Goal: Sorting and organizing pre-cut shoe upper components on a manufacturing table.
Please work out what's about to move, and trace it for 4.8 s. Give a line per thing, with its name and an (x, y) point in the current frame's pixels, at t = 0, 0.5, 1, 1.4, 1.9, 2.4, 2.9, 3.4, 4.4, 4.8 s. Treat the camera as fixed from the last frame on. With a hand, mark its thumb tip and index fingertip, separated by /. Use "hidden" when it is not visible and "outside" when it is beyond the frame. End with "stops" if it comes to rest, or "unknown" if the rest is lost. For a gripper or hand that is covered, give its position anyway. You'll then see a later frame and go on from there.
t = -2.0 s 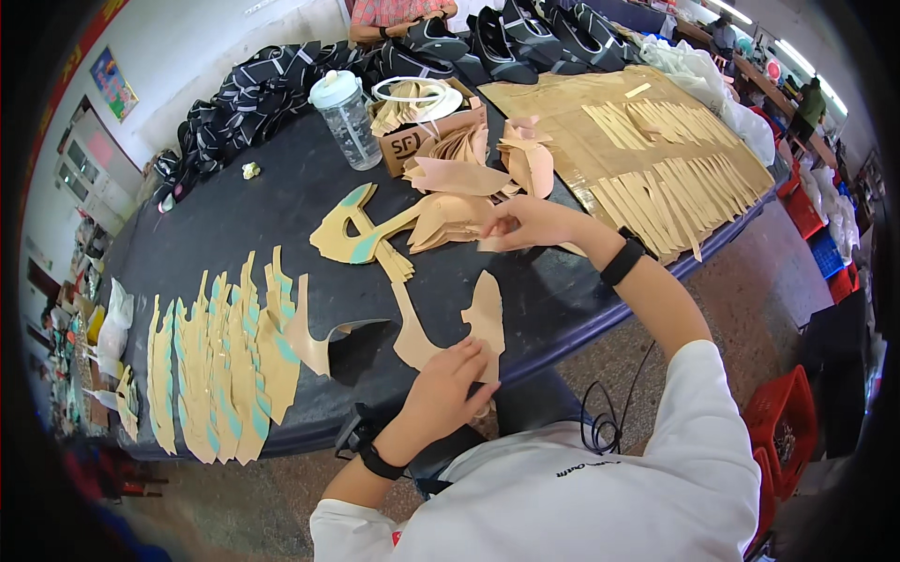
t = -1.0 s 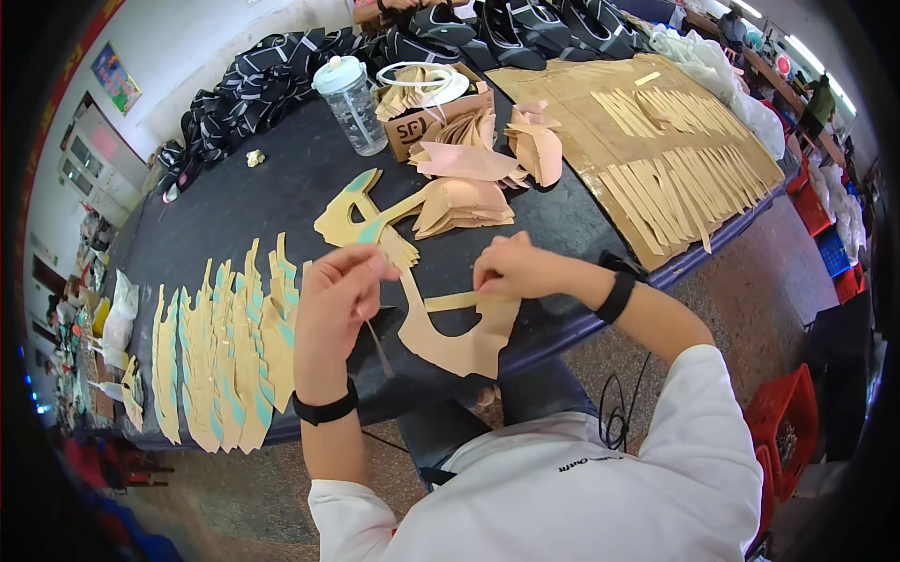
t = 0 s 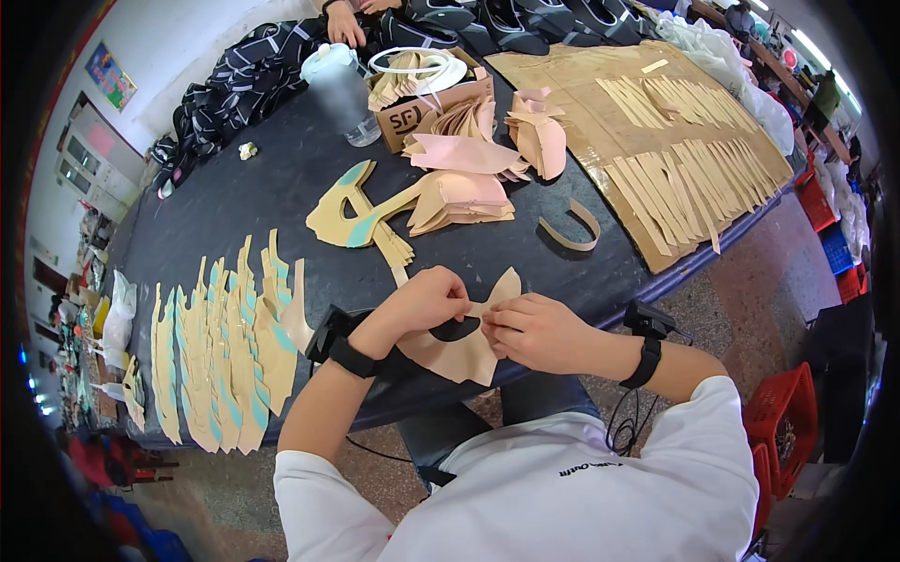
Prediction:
tan U-shaped shoe upper with teal marks: (458, 357) (459, 358) (466, 355) (466, 378) (442, 403) (449, 398) (445, 396) (441, 394) (427, 361) (340, 293)
narrow tan strap: (475, 309) (471, 309) (447, 304) (440, 319) (464, 356) (463, 358) (463, 357) (456, 353) (436, 324) (380, 257)
pinkish-tan shoe panel: (461, 153) (461, 153) (461, 153) (436, 152) (438, 113) (511, 247) (514, 247) (517, 245) (513, 247) (455, 199)
left hand: (465, 307)/(461, 310) (469, 310)/(459, 313) (445, 341)/(439, 309) (460, 401)/(473, 378) (458, 314)/(449, 293) (463, 300)/(451, 299) (478, 286)/(475, 298) (479, 295)/(469, 304) (469, 396)/(500, 363) (337, 244)/(354, 220)
right hand: (503, 346)/(490, 327) (496, 336)/(492, 324) (499, 333)/(499, 320) (455, 166)/(455, 151) (445, 134)/(447, 119) (516, 294)/(509, 285) (523, 304)/(501, 293) (520, 303)/(504, 293) (527, 301)/(510, 292) (476, 207)/(476, 204)

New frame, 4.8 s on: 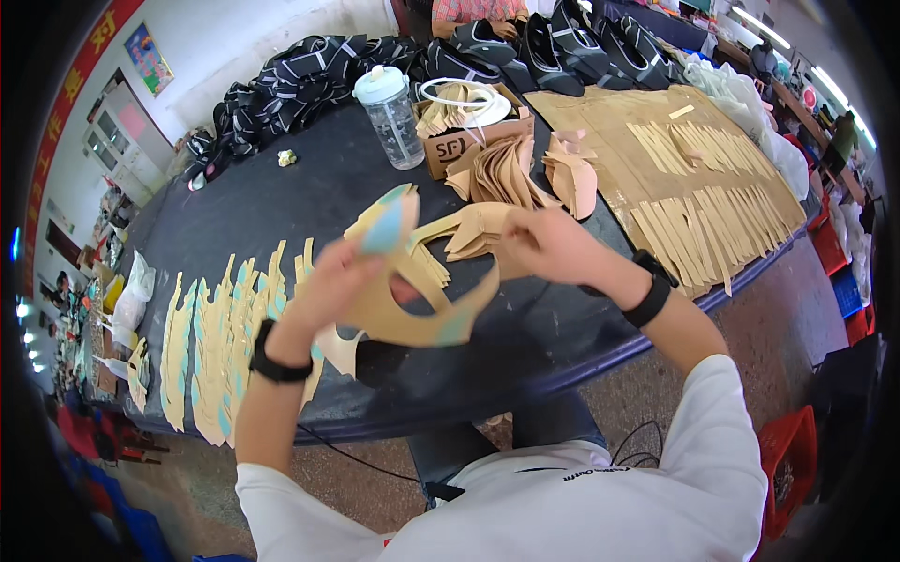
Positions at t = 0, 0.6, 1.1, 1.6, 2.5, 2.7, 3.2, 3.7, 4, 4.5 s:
tan U-shaped shoe upper with teal marks: (382, 309) (369, 240) stops
narrow tan strap: (419, 280) (405, 234) (410, 246) stops
narrow tan strap: (615, 279) (615, 279) (615, 279) (615, 279) (530, 358) (528, 361) (518, 349) (517, 348) (515, 349) (481, 343)
pinkish-tan shoe panel: (495, 232) (465, 234) (493, 227) stops
tan U-shaped shoe upper with teal marks: (339, 351) (339, 351) (335, 340) (460, 358) (510, 398) (510, 398) (501, 392) (499, 391) (500, 392) (490, 390)
left hand: (381, 263)/(398, 241) (378, 210)/(367, 195) (370, 374)/(357, 350) (485, 403)/(494, 367) (516, 356)/(529, 340) (511, 354)/(513, 345) (506, 344)/(505, 345) (504, 345)/(500, 344) (503, 345)/(500, 346) (447, 334)/(439, 328)
right hand: (514, 241)/(514, 238) (461, 220)/(461, 208) (446, 340)/(435, 322) (521, 346)/(504, 340) (497, 366)/(481, 361) (499, 350)/(507, 343) (546, 370)/(532, 357) (548, 369)/(532, 357) (544, 363)/(527, 352) (529, 373)/(529, 363)

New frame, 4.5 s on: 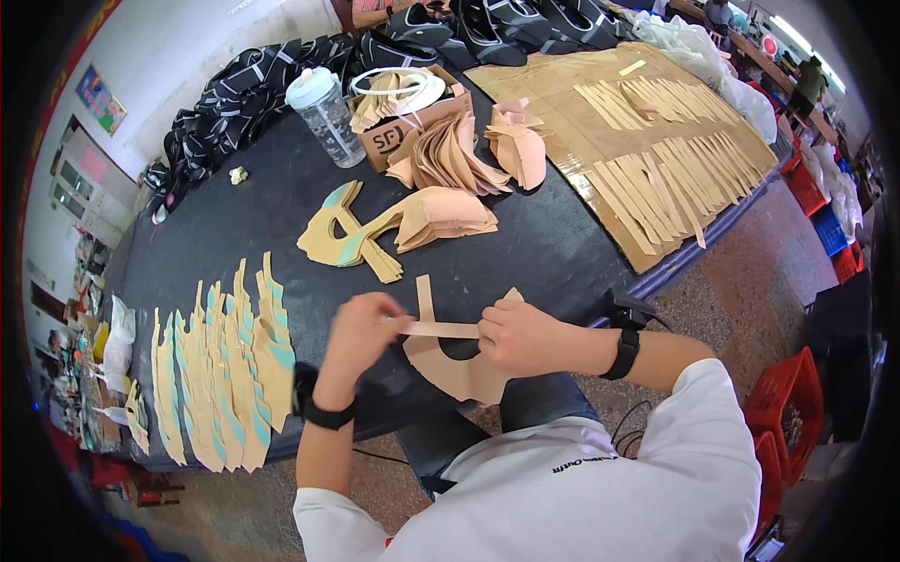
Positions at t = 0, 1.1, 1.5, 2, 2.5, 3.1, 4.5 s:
narrow tan strap: (442, 330) (422, 330) (422, 330) (425, 328) (406, 325) (438, 360) (449, 370)
tan U-shaped shoe upper with teal marks: (461, 377) (462, 358) (471, 364) (470, 363) (432, 391) (430, 404) (434, 404)
pinkish-tan shoe panel: (523, 149) (518, 140) (547, 117) (484, 265) (481, 238) (497, 281) (496, 264)
left hand: (408, 325)/(401, 320) (476, 393)/(477, 372) (464, 394)/(478, 378) (459, 394)/(473, 372) (409, 416)/(426, 398) (444, 306)/(434, 305) (461, 310)/(453, 316)
right hand: (499, 353)/(498, 343) (536, 123)/(544, 127) (556, 107)/(562, 107) (489, 270)/(486, 255) (496, 278)/(495, 267) (521, 295)/(517, 292) (499, 320)/(485, 309)

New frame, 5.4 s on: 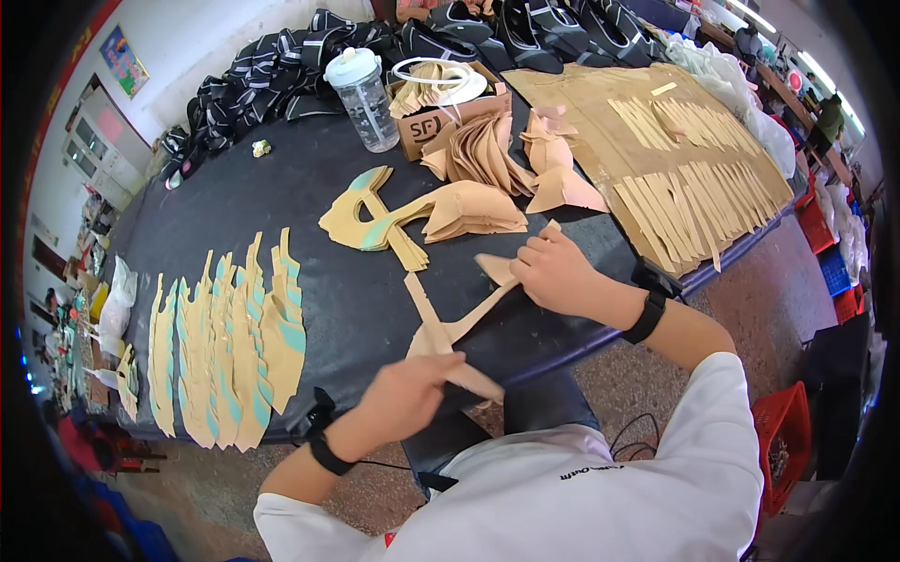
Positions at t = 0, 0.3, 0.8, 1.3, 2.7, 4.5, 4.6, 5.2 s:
narrow tan strap: (427, 315) (382, 221) (388, 226) stops
tan U-shaped shoe upper with teal marks: (439, 358) (344, 243) (350, 228) (341, 225) stops
pinkish-tan shoe panel: (512, 264) (470, 205) (441, 217) (470, 208) stops
left hand: (434, 389)/(456, 356) (343, 201)/(359, 197) (338, 196)/(336, 181) (390, 300)/(384, 274) (444, 364)/(454, 347) (460, 370)/(468, 348) (457, 369)/(465, 348) (465, 371)/(475, 353)
right hand: (526, 278)/(522, 270) (473, 184)/(465, 186) (448, 211)/(445, 204) (445, 269)/(408, 264) (487, 332)/(476, 321) (503, 328)/(503, 322) (509, 323)/(510, 313) (502, 346)/(490, 340)

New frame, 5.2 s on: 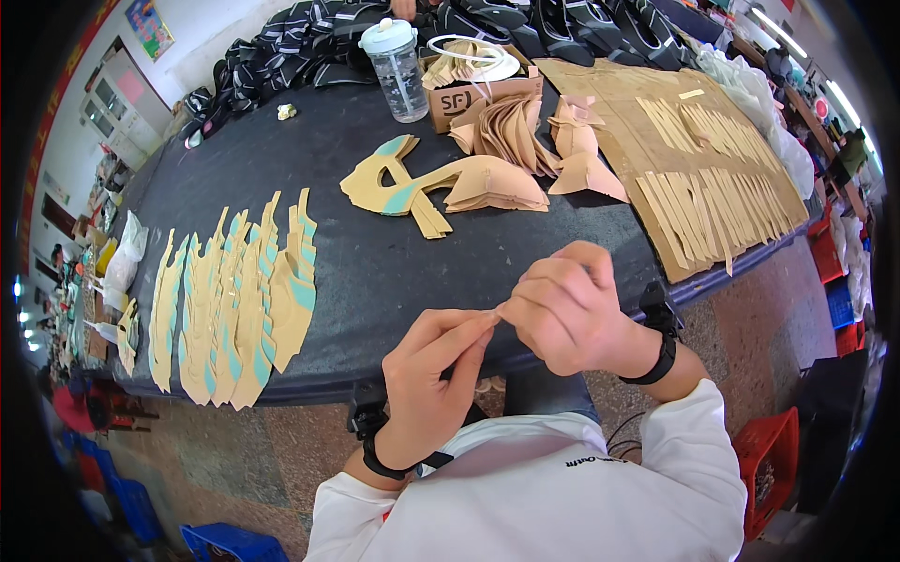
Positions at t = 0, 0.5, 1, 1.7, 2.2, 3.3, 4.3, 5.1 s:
tan U-shaped shoe upper with teal marks: (292, 302) (292, 302) (292, 292) (355, 312) (508, 338) (493, 324) (475, 336) (476, 335)
narrow tan strap: hidden hidden hidden hidden hidden (514, 329) (474, 288) (476, 286)
left hand: (480, 333)/(492, 315) (476, 324)/(487, 308) (329, 317)/(320, 317) (329, 301)/(326, 288) (468, 337)/(446, 294) (501, 294)/(515, 287) (467, 288)/(467, 291) (469, 287)/(464, 294)
right hand: (519, 312)/(509, 302) (513, 321)/(508, 313) (573, 279)/(576, 277) (626, 325)/(624, 310) (541, 302)/(523, 282) (523, 328)/(521, 326) (510, 298)/(497, 291) (513, 304)/(493, 293)

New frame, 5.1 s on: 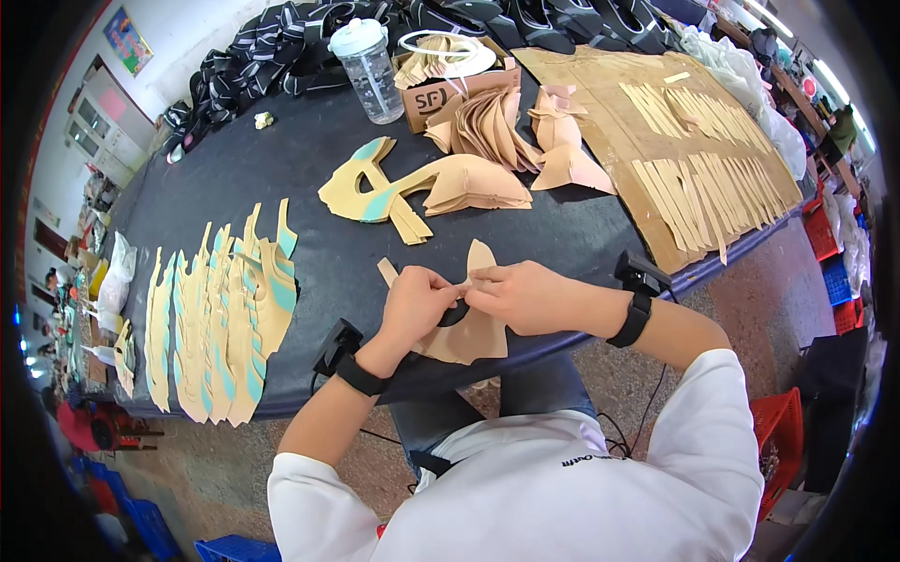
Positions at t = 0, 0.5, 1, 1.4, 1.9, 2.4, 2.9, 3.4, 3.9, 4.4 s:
pinkish-tan shoe panel: (571, 169) (571, 169) (567, 172) (526, 243) (532, 228) (511, 226) (499, 236) stops
tan U-shaped shoe upper with teal marks: (463, 340) (462, 336) (476, 330) (437, 380) stops
narrow tan strap: (460, 289) (446, 291) (404, 310) (409, 313) (450, 343) (443, 338) (438, 341) (445, 351) (442, 347) (449, 357)
left hand: (454, 291)/(449, 297) (431, 294)/(421, 301) (468, 364)/(471, 333) (402, 388)/(417, 376) (434, 278)/(428, 256) (405, 289)/(392, 275) (437, 278)/(425, 264) (468, 285)/(463, 290) (468, 287)/(461, 295) (467, 288)/(448, 287)
right hand: (499, 306)/(478, 296) (511, 288)/(477, 273) (581, 165)/(583, 160) (520, 232)/(516, 211) (544, 270)/(535, 259) (511, 261)/(513, 253) (500, 290)/(500, 279) (509, 297)/(492, 282) (516, 292)/(494, 275) (497, 303)/(488, 292)

